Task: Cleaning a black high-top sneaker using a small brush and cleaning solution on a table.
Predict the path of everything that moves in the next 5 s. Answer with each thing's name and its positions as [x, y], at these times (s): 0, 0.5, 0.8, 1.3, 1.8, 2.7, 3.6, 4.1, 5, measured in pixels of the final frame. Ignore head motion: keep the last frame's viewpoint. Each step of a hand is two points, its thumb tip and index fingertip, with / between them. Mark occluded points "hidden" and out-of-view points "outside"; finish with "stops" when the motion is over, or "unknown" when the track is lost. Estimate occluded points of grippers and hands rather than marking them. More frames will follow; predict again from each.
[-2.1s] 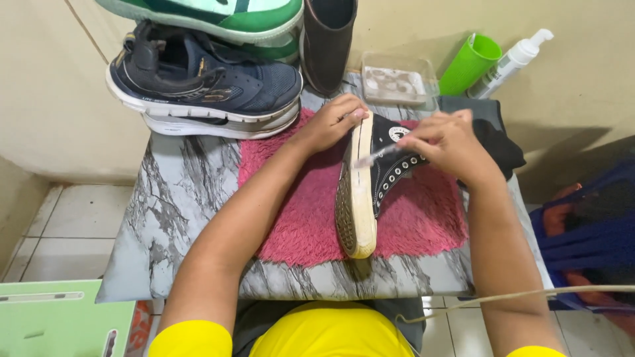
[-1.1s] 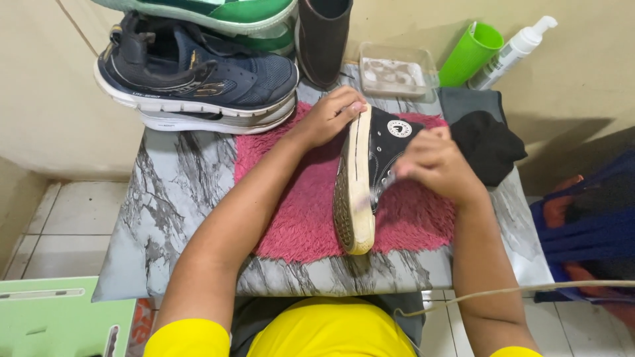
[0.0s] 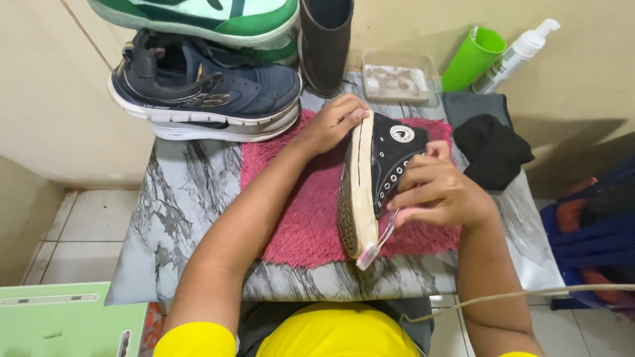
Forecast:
clear toothbrush with pink bristles: [386, 232] [398, 212] [390, 213] [394, 210] [385, 215] [396, 164] [392, 171] [392, 156] [397, 168]
right hand: [390, 228]/[390, 209] [397, 181]/[414, 192] [391, 176]/[409, 191] [400, 171]/[414, 187] [382, 178]/[397, 198] [411, 136]/[419, 162] [402, 142]/[412, 169] [411, 132]/[416, 157] [412, 140]/[423, 166]

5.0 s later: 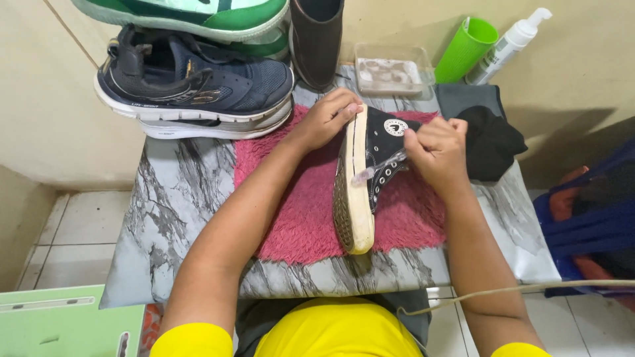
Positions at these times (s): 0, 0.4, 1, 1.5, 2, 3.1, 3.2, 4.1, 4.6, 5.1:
clear toothbrush with pink bristles: [391, 162] [390, 156] [383, 165] [387, 159] [396, 149] [408, 125] [405, 128] [402, 148] [394, 128] [394, 159]
right hand: [406, 133]/[417, 159] [407, 129]/[414, 156] [394, 136]/[406, 164] [401, 131]/[411, 156] [414, 124]/[423, 153] [427, 122]/[426, 131] [422, 125]/[419, 123] [408, 146]/[402, 144] [408, 131]/[404, 126] [406, 168]/[397, 162]

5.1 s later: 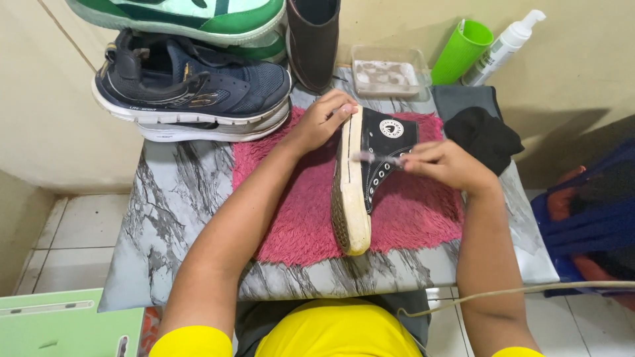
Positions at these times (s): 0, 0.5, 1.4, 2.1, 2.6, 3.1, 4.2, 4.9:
clear toothbrush with pink bristles: [391, 161] [397, 150] [399, 162] [398, 186] [415, 121] [390, 145] [380, 178] [380, 192]
right hand: [403, 169]/[395, 163] [409, 161]/[401, 156] [412, 172]/[403, 165] [410, 191]/[398, 186] [425, 149]/[420, 131] [410, 137]/[399, 136] [384, 148]/[383, 161] [384, 159]/[384, 163]

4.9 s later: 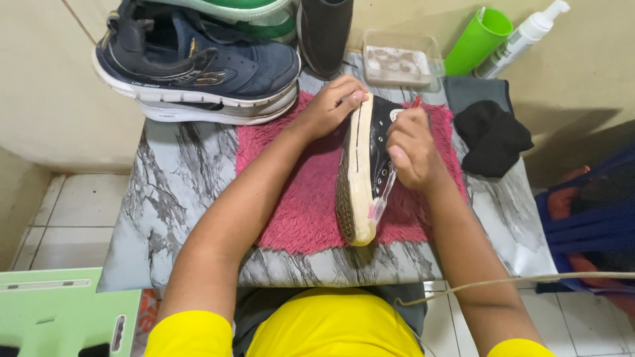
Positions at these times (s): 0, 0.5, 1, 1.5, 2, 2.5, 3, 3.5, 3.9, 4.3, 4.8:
clear toothbrush with pink bristles: [388, 183] [384, 201] [381, 188] [386, 174] [377, 211] [382, 186] [385, 163] [384, 195] [383, 190] [379, 192] [382, 164]
right hand: [395, 150]/[393, 154] [389, 164]/[388, 169] [390, 151]/[388, 158] [398, 139]/[395, 144] [371, 174]/[377, 176] [389, 154]/[388, 158] [400, 129]/[400, 138] [383, 158]/[386, 166] [387, 152]/[389, 163] [382, 155]/[383, 167] [394, 134]/[395, 143]

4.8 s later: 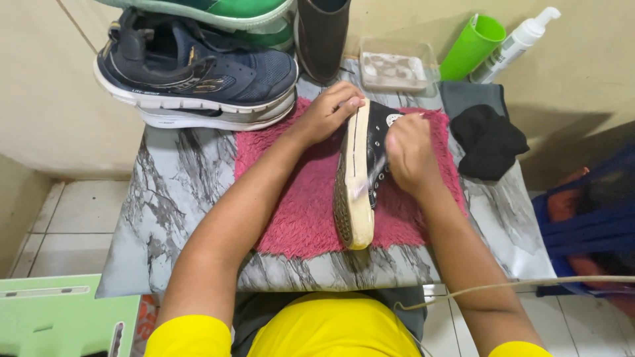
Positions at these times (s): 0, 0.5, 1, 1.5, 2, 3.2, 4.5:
clear toothbrush with pink bristles: [379, 168] [378, 158] [377, 194] [380, 159] [381, 174] [379, 191] [388, 150]
right hand: [390, 138]/[392, 147] [391, 132]/[393, 145] [379, 158]/[383, 167] [392, 132]/[395, 140] [389, 143]/[392, 150] [382, 160]/[384, 167] [404, 127]/[404, 140]

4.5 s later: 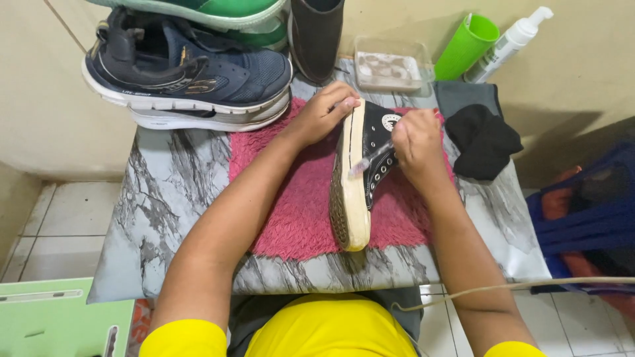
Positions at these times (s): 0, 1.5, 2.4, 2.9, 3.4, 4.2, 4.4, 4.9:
clear toothbrush with pink bristles: [383, 151] [390, 152] [439, 114] [392, 126] [390, 133] [390, 125] [381, 149] [393, 122]
right hand: [399, 128]/[399, 140] [408, 127]/[405, 143] [439, 122]/[436, 120] [413, 143]/[398, 122] [411, 148]/[394, 134] [425, 134]/[396, 123] [412, 152]/[386, 149] [421, 136]/[400, 124]

